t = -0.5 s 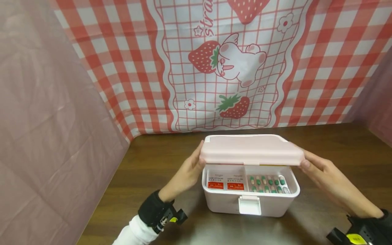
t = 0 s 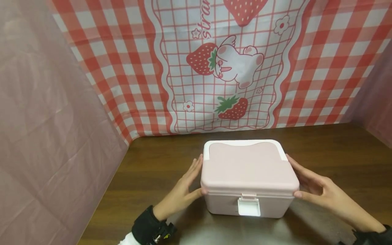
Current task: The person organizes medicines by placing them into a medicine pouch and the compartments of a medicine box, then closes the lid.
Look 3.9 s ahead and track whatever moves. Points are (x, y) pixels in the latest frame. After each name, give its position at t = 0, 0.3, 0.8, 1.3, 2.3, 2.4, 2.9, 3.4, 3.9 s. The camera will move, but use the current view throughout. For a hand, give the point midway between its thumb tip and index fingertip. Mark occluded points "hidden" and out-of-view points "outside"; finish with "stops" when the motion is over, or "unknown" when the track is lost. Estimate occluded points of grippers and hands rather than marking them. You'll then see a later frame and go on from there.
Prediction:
left hand: (209, 172) (209, 174) (217, 182) (238, 199) (243, 201) stops
right hand: (294, 176) (294, 177) (290, 183) (268, 194) (261, 205) (261, 204) stops

